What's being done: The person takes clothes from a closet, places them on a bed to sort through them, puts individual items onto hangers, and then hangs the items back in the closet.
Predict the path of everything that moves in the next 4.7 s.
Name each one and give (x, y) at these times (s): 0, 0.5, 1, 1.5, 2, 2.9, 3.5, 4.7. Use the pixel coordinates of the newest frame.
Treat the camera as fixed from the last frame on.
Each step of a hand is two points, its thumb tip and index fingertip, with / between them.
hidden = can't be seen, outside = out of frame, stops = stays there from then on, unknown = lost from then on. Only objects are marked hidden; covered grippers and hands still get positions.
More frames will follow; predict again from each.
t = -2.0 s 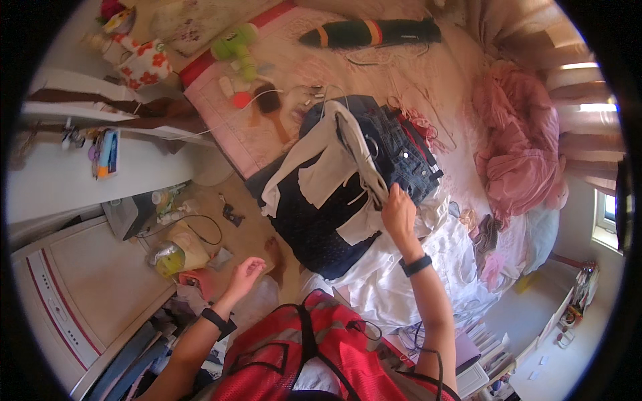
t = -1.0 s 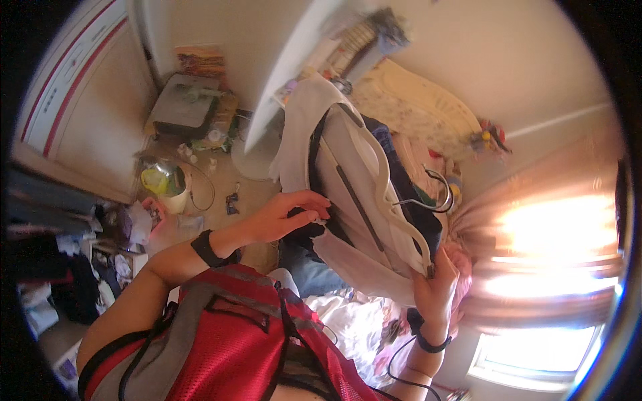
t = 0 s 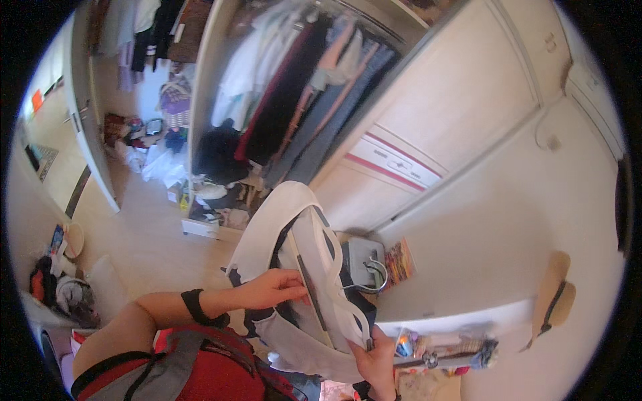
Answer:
white tie-front cardigan on hanger: (301, 281) (285, 260) (246, 190) (255, 182) (235, 152) (222, 99) (227, 91) (251, 94)
black garment on hanger: (358, 301) (346, 262) (297, 214) (287, 213) (274, 168) (287, 119) (299, 97) (311, 63)
left hand: (305, 291)/(313, 290) (318, 279)/(324, 264) (281, 193)/(276, 185) (280, 164)/(276, 165) (239, 103)/(238, 102) (245, 87)/(232, 87) (236, 94)/(226, 95) (252, 102)/(241, 101)
right hand: (351, 342)/(359, 330) (347, 305)/(351, 295) (284, 241)/(299, 227) (293, 179)/(275, 185) (310, 185)/(299, 172) (320, 90)/(314, 86) (316, 51)/(325, 56) (343, 16)/(348, 21)

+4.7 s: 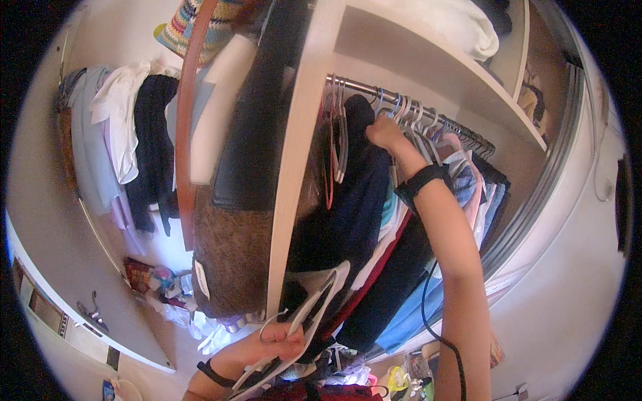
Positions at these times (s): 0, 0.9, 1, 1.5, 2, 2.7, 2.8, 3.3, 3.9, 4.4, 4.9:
white tie-front cardigan on hanger: (296, 331) (372, 334) (384, 322) (412, 315) (425, 323) (427, 330) (427, 329) (424, 320) (447, 288) (452, 269) (451, 245)
black garment on hanger: (346, 200) (335, 240) stops
bunch of light and dark red clothes on hangers: (386, 231) (386, 231) (386, 231) (386, 231) (386, 231) (386, 231) (386, 231) (377, 237) (352, 258) (344, 264) (356, 202)
left hand: (303, 348)/(287, 344) (378, 325)/(365, 324) (388, 310)/(373, 310) (430, 271)/(417, 282) (447, 301)/(439, 296) (461, 183)/(459, 173) (445, 180)/(443, 171) (400, 167)/(400, 161) (390, 177)/(388, 168) (395, 174)/(392, 164) (389, 200)/(392, 185)
right hand: (366, 126)/(374, 130) (515, 363)/(514, 367) (497, 364)/(499, 358) (417, 336)/(420, 331) (460, 334)/(455, 335) (467, 351)/(465, 352) (467, 352)/(463, 352) (467, 342)/(465, 344) (490, 258)/(482, 260) (505, 211)/(497, 217) (480, 155)/(476, 158)

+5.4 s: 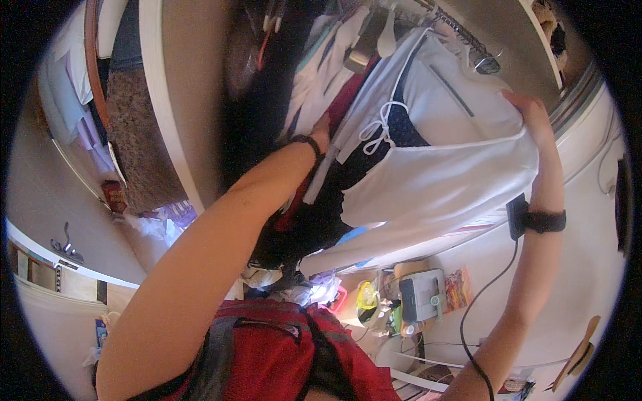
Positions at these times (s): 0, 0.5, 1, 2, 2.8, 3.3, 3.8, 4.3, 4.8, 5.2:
white tie-front cardigan on hanger: (441, 155) (438, 155) (418, 119) (366, 141) (340, 180) (340, 180) (340, 180) hidden hidden hidden
bunch of light and dark red clothes on hangers: (321, 95) (321, 97) (344, 99) (312, 167) (312, 167) (312, 167) (312, 167) hidden hidden hidden
left hand: (319, 129)/(323, 117) (333, 141)/(335, 135) (352, 172)/(350, 171) (315, 155)/(284, 107) (262, 310)/(266, 301) (236, 318)/(233, 317) (283, 351)/(283, 350) (329, 386)/(327, 384) outside outside
right hand: (504, 91)/(500, 96) (490, 72)/(488, 78) (442, 26)/(453, 30) (406, 54)/(414, 60) (332, 348)/(334, 353) (281, 400)/(278, 400) outside outside outside outside

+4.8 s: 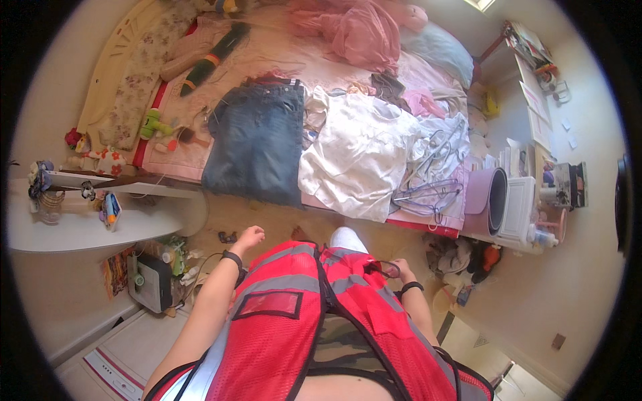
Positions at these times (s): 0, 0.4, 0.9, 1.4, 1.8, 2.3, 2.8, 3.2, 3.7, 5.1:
white patterned blouse on pink hanger: (356, 155) (356, 155) (355, 152) (352, 150) (355, 139) (290, 147) (198, 213) (187, 208) (244, 143) (258, 138)
left hand: (262, 234)/(263, 232) (276, 242)/(276, 241) (277, 247)/(277, 246) (280, 235)/(280, 235) (288, 193)/(287, 187) (242, 123)/(212, 103) (103, 198)/(99, 204) (88, 190)/(87, 197) (188, 95)/(186, 91) (339, 181)/(338, 180)
right hand: (389, 261)/(386, 265) (409, 196)/(410, 200) (404, 126)/(410, 123) (398, 116)/(405, 122) (395, 126)/(402, 135) (340, 150)/(364, 149) (196, 196)/(210, 177) (208, 175)/(213, 160) (273, 86)/(281, 87) (409, 186)/(412, 190)

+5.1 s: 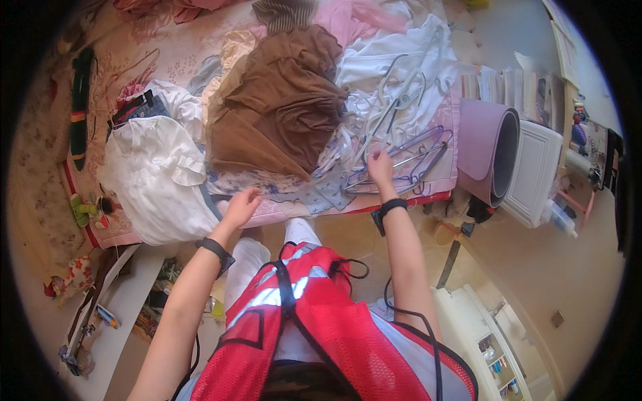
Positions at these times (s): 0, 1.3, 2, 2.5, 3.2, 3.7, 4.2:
grey wavy hanger: (389, 115) (282, 109) (348, 97) (335, 81) (114, 207) hidden hidden
brown strappy top: (281, 125) (269, 138) (254, 183) (217, 227) (156, 371) (155, 377) outside
left hand: (259, 199)/(259, 192) (280, 142)/(274, 138) (221, 211)/(249, 191) (172, 283)/(206, 245) (136, 399)/(139, 384) (95, 359)/(90, 346) outside
right hand: (368, 154)/(374, 154) (318, 150)/(326, 128) (367, 146)/(368, 157) (332, 151)/(338, 152) (223, 340)/(180, 283) (158, 379)/(122, 362) unknown

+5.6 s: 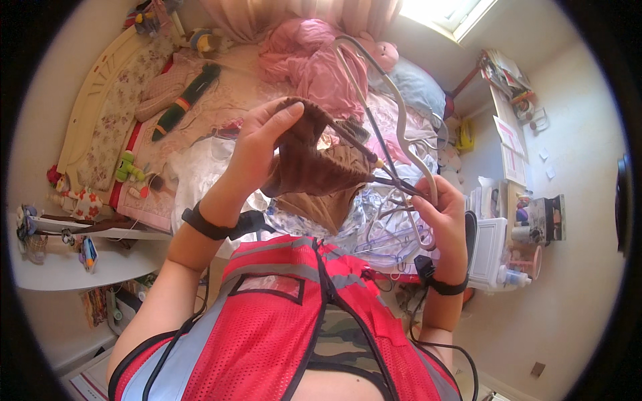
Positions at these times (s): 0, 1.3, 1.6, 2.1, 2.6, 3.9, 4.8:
grey wavy hanger: (386, 135) (364, 132) (356, 132) (374, 132) (408, 118) (445, 113) (415, 134)
brown strappy top: (311, 160) (305, 156) (305, 158) (302, 162) (326, 169) (350, 165) (347, 186)
left hand: (293, 106)/(310, 111) (282, 98)/(298, 100) (290, 102)/(301, 107) (289, 104)/(296, 107) (356, 142)/(356, 136) (270, 123)/(271, 116) (260, 165)/(261, 170)
right hand: (412, 200)/(417, 190) (399, 224)/(405, 198) (400, 224)/(404, 199) (403, 218)/(411, 197) (380, 180)/(410, 162) (443, 166)/(452, 163) (425, 190)/(429, 183)

